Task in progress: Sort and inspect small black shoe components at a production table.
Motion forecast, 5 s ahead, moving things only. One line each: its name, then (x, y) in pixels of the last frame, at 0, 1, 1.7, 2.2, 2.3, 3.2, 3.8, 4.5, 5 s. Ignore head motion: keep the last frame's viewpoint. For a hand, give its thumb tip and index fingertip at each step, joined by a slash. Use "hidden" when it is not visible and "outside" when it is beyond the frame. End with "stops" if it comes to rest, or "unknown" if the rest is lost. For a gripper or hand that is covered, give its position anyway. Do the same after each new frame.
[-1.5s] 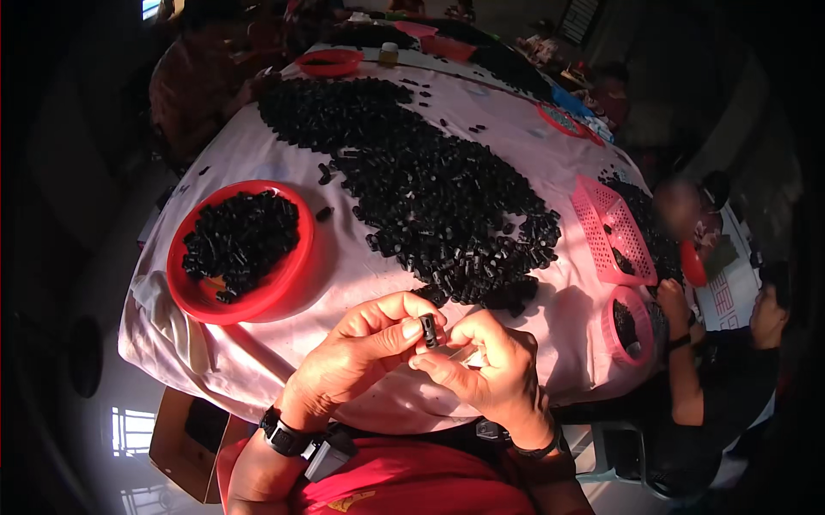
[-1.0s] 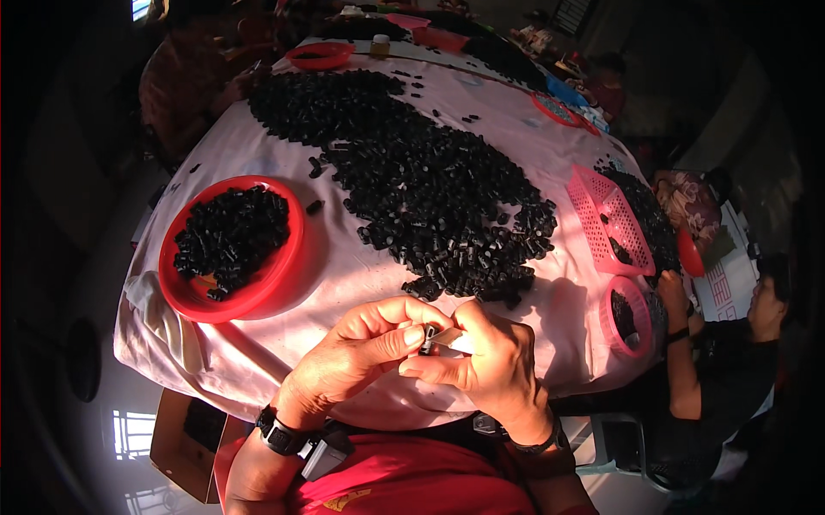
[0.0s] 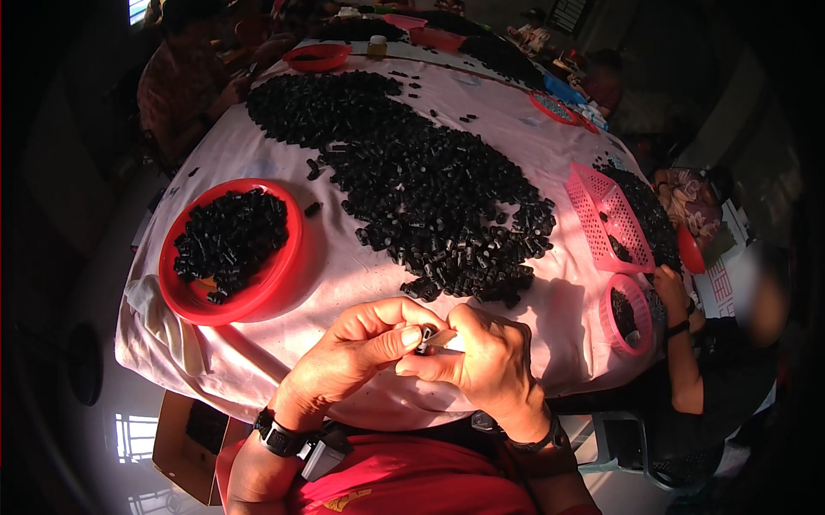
left hand: (417, 330)/(442, 329) (413, 330)/(440, 323) (414, 334)/(440, 328) (416, 330)/(438, 322) (409, 326)/(431, 314) (408, 325)/(427, 313) (418, 333)/(441, 326) stops

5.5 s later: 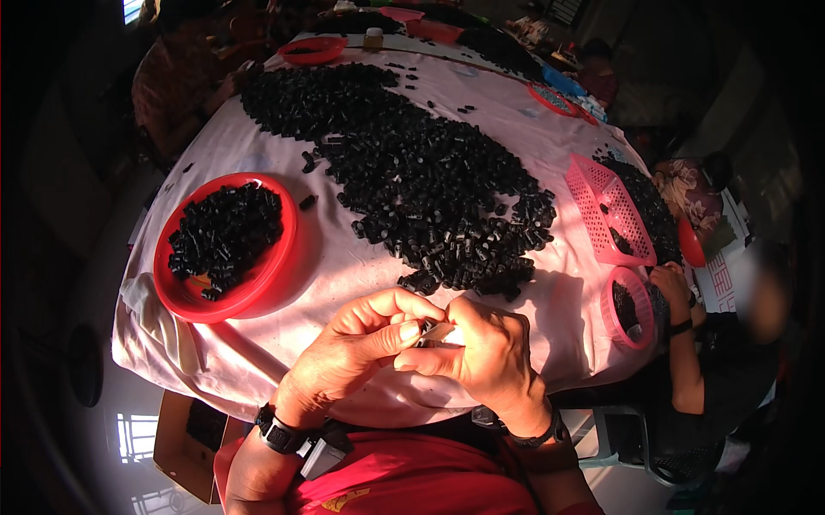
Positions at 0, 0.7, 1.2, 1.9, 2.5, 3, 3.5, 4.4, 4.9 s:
small black shoe component: (424, 332) (421, 323) (417, 311) (429, 321) (420, 312) (419, 306) (417, 306) (426, 313) (425, 315)
small metal trimming blade: (442, 332) (462, 341) (455, 339) (480, 339) (472, 325) (438, 312) (442, 312) (441, 317) (440, 318)
left hand: (416, 323)/(437, 311) (408, 323)/(422, 308) (402, 306)/(421, 286) (405, 316)/(433, 309) (400, 310)/(428, 295) (397, 306)/(425, 294) (399, 305)/(423, 295) (408, 311)/(432, 304) (406, 311)/(430, 303)
right hand: (395, 361)/(453, 335) (419, 341)/(423, 309) (416, 335)/(428, 306) (433, 335)/(430, 303) (457, 337)/(456, 312) (426, 325)/(437, 315) (415, 331)/(437, 314) (407, 341)/(442, 309) (408, 342)/(436, 304)

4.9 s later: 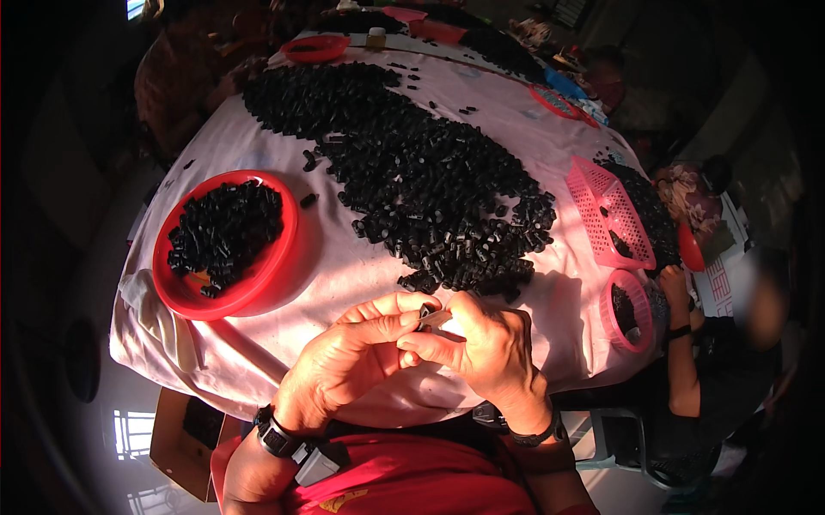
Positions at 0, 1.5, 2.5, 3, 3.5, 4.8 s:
small metal trimming blade: (440, 318) (441, 318) (469, 319) (468, 324) (460, 329) (442, 328)
right hand: (407, 342)/(436, 304) (411, 338)/(435, 303) (434, 326)/(439, 303) (436, 333)/(430, 301) (411, 343)/(448, 326) (400, 357)/(446, 332)

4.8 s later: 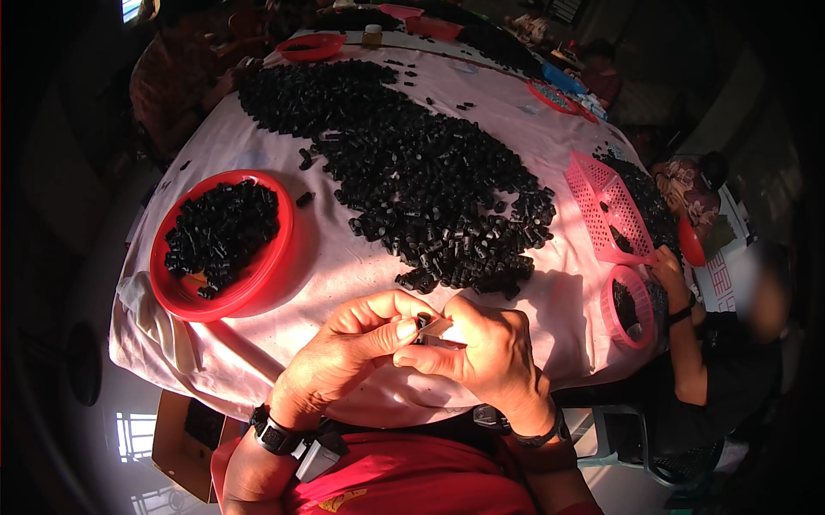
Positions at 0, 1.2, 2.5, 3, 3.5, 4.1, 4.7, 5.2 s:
small black shoe component: (421, 326) (272, 218) hidden hidden hidden hidden hidden hidden
small black shoe component: hidden hidden (412, 303) (405, 309) (413, 321) stops
small metal trimming blade: (440, 327) (462, 293) (442, 303) (446, 313) (437, 319) stops
left hand: (410, 321)/(432, 316) (252, 221)/(277, 215) (395, 307)/(407, 303) (388, 305)/(410, 301) (396, 312)/(421, 308) (399, 317)/(418, 311) stops
right hand: (398, 357)/(443, 331) (439, 291)/(444, 278) (415, 315)/(416, 314) (412, 334)/(416, 313) (394, 349)/(433, 321) (398, 349)/(426, 310) stops

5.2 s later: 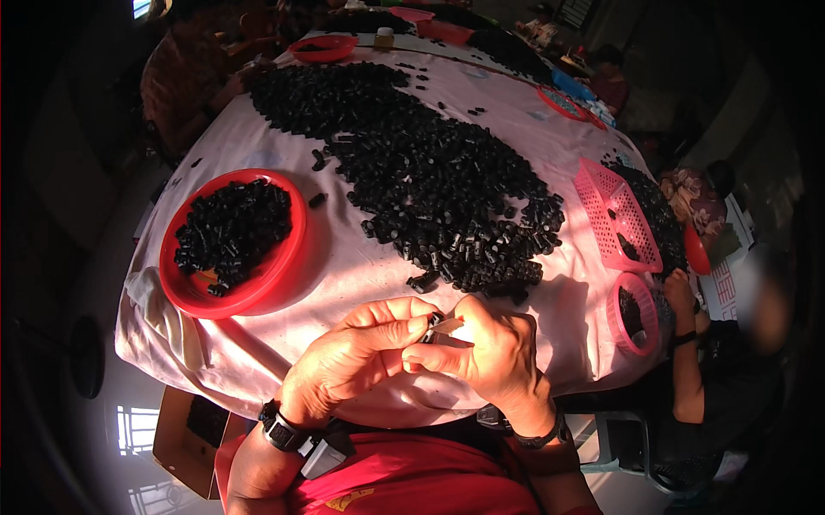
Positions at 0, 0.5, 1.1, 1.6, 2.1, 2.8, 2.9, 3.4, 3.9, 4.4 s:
small black shoe component: (432, 326) (432, 325) (432, 324) (432, 318) (428, 310) (432, 329) (432, 329) (423, 323) (432, 329) (432, 329)
small metal trimming blade: (450, 327) (448, 328) (448, 327) (441, 330) (462, 333) (471, 341) (472, 346) (471, 341) (450, 327) (449, 327)
left hand: (414, 320)/(432, 317) (414, 320)/(433, 315) (417, 320)/(434, 316) (417, 319)/(433, 314) (407, 301)/(430, 300) (421, 322)/(437, 310) (420, 324)/(437, 308) (412, 318)/(437, 306) (421, 326)/(441, 312) (419, 324)/(440, 310)
right hand: (409, 352)/(441, 311) (410, 349)/(439, 309) (410, 351)/(439, 312) (412, 346)/(435, 306) (427, 334)/(443, 316) (445, 340)/(438, 299) (446, 342)/(440, 300) (425, 346)/(445, 309) (410, 357)/(443, 318) (411, 354)/(445, 319)

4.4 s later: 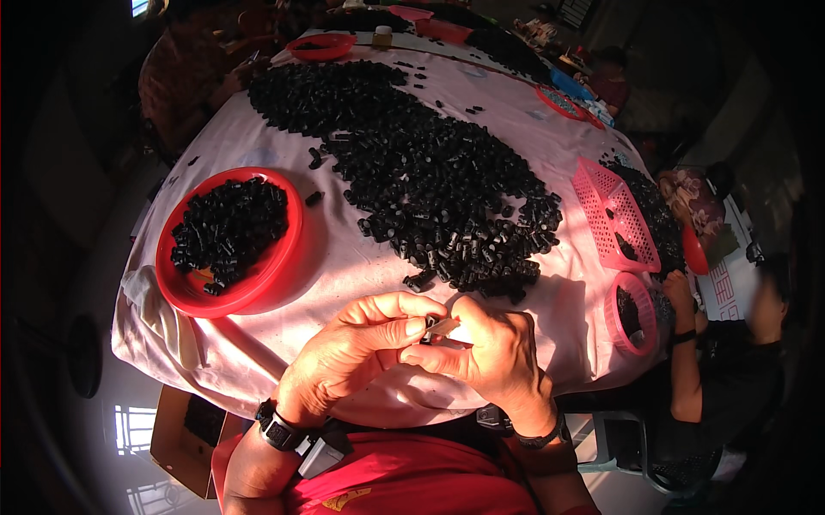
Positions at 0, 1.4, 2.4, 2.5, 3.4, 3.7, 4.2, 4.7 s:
small metal trimming blade: (446, 327) (447, 330) (447, 330) (447, 330) (442, 338) (464, 338) (470, 332) (479, 337)
left hand: (416, 323)/(437, 310) (418, 326)/(438, 316) (420, 325)/(438, 318) (419, 325)/(438, 318) (417, 324)/(434, 314) (412, 322)/(429, 311) (422, 337)/(438, 321) (414, 341)/(435, 320)
right hand: (408, 353)/(442, 318) (407, 357)/(450, 328) (407, 356)/(444, 323) (408, 356)/(445, 323) (407, 357)/(438, 327) (432, 344)/(426, 310) (439, 342)/(440, 324) (440, 345)/(438, 327)

